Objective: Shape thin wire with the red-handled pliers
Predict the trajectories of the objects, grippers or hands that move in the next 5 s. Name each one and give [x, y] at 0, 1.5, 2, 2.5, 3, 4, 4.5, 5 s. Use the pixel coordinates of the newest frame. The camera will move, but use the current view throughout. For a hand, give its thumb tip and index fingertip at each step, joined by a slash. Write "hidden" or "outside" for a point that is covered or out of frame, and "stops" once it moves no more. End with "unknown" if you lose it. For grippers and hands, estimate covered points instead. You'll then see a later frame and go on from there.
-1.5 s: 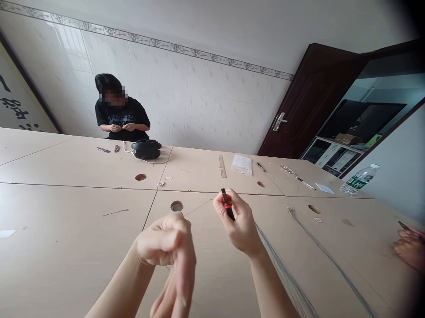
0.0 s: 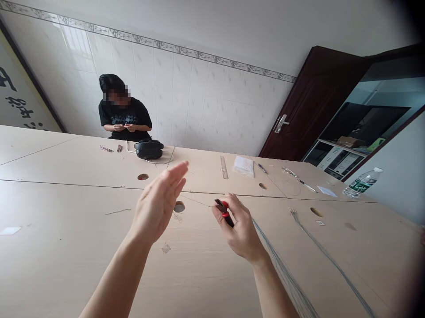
red-handled pliers: [224, 213] [223, 213] [224, 214] [223, 215] [222, 215] [213, 205] stops
thin wire strand: [193, 200] [185, 225] [186, 230] [184, 232] [184, 232] [189, 220] stops
left hand: [168, 173]/[184, 167] [205, 204]/[202, 215] [207, 207]/[200, 215] [206, 208]/[202, 216] [204, 210]/[201, 217] [200, 198]/[195, 205] [204, 198]/[197, 207] [205, 199]/[201, 207]
right hand: [218, 210]/[218, 215] [215, 210]/[215, 215] [214, 211]/[217, 217] [214, 213]/[215, 219] [214, 213]/[215, 219] [216, 213]/[209, 207] stops

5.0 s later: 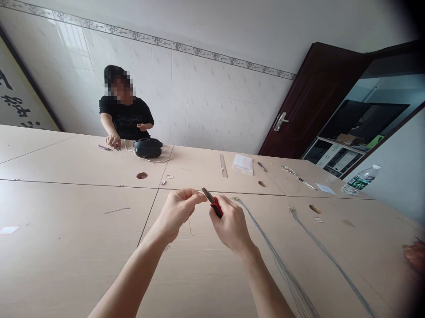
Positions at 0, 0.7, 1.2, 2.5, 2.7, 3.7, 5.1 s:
left hand: [205, 197]/[200, 205] [200, 202]/[205, 206] [199, 202]/[209, 205] [199, 202]/[205, 208] [199, 202]/[205, 208] [200, 202]/[205, 208] [204, 196]/[201, 205]

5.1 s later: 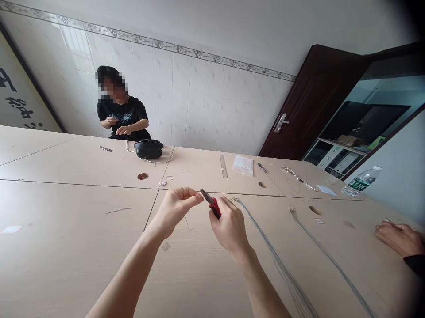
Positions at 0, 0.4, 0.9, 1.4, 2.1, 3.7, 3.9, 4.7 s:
red-handled pliers: [212, 203] [212, 202] [210, 202] [205, 213] [201, 219] [206, 218] [203, 213] [206, 204]
thin wire strand: [186, 218] [187, 218] [183, 217] [195, 213] [193, 219] [116, 257] [147, 256] [188, 196]
left hand: [203, 196]/[201, 205] [205, 195]/[202, 204] [198, 195]/[194, 200] [194, 215]/[187, 216] [192, 219]/[187, 222] unknown
right hand: [216, 208]/[211, 210] [216, 208]/[211, 208] [212, 208]/[206, 203] [198, 216]/[197, 216] [194, 220]/[194, 223] [201, 216]/[201, 221] [199, 213]/[200, 218] [201, 203]/[201, 208]

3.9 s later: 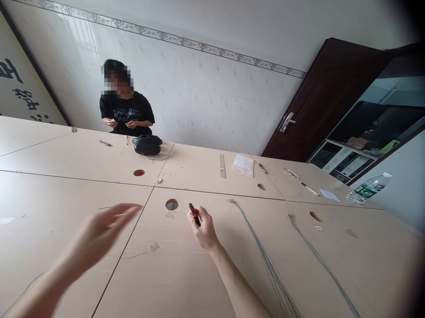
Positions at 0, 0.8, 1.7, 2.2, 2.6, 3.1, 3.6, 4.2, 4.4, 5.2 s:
red-handled pliers: [195, 215] [198, 206] [203, 207] [199, 210] [196, 212] [192, 215] stops
thin wire strand: [133, 256] [179, 197] [181, 219] [158, 244] [178, 206] [184, 210] [184, 214] [181, 214] [181, 215] [176, 204]
left hand: [138, 213]/[140, 210] [153, 176]/[151, 179] [187, 215]/[188, 251] [158, 184]/[162, 194] [165, 188]/[181, 189] [183, 205]/[184, 223] [180, 216]/[181, 219] [178, 215]/[176, 220] [179, 215]/[176, 220] [173, 204]/[170, 211]
right hand: [190, 214]/[191, 220] [192, 204]/[193, 209] [195, 203]/[197, 210] [191, 206]/[192, 213] [190, 209]/[191, 215] [187, 212]/[187, 218] [187, 214]/[188, 220] [186, 215]/[187, 221] [186, 217]/[187, 221] [195, 221]/[189, 215]

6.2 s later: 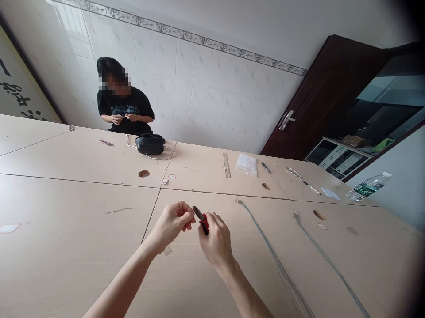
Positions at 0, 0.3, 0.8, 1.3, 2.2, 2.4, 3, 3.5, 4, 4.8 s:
red-handled pliers: [202, 220] [201, 220] [201, 220] [203, 218] [204, 220] [204, 219] [205, 220] [205, 220] [204, 220] [211, 206]
thin wire strand: [194, 211] [194, 212] [195, 213] [195, 212] [197, 214] [197, 215] [197, 214] [198, 214] [197, 215] [200, 196]
left hand: [195, 213]/[192, 219] [194, 214]/[192, 219] [194, 217]/[194, 225] [194, 221]/[200, 224] [194, 222]/[197, 226] [194, 222]/[197, 226] [195, 223]/[198, 226] [195, 222]/[198, 227] [194, 220]/[199, 224] [202, 200]/[202, 206]
right hand: [205, 226]/[199, 222] [205, 226]/[201, 228] [205, 226]/[200, 227] [207, 225]/[202, 224] [208, 224]/[204, 223] [209, 224]/[204, 223] [210, 226]/[204, 226] [210, 227]/[204, 227] [210, 226]/[204, 225] [215, 213]/[210, 213]

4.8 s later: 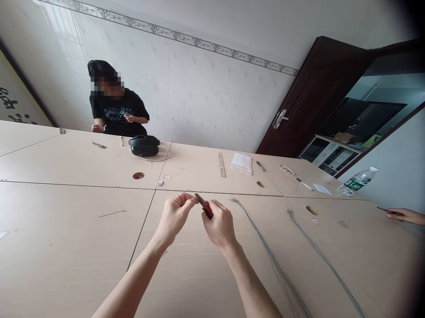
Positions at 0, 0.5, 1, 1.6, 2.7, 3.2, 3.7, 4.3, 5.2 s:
red-handled pliers: [205, 206] [210, 202] [212, 205] [213, 209] [217, 209] [224, 204] [219, 211] [215, 214] [215, 219]
thin wire strand: [193, 196] [197, 207] [198, 208] [199, 209] [173, 222] [133, 252] [108, 276] [146, 273] [153, 284]
left hand: [195, 200]/[195, 206] [190, 205]/[191, 213] [193, 207]/[193, 215] [194, 207]/[195, 218] [101, 172]/[101, 158] [56, 179]/[62, 165] [197, 212]/[223, 250] [150, 187]/[180, 196] [196, 204]/[210, 220]
right hand: [209, 212]/[203, 212] [201, 206]/[200, 205] [202, 203]/[204, 211] [202, 208]/[204, 215] [209, 208]/[211, 215] [216, 204]/[219, 211] [210, 210]/[213, 217] [206, 213]/[208, 219] [207, 217]/[209, 224]

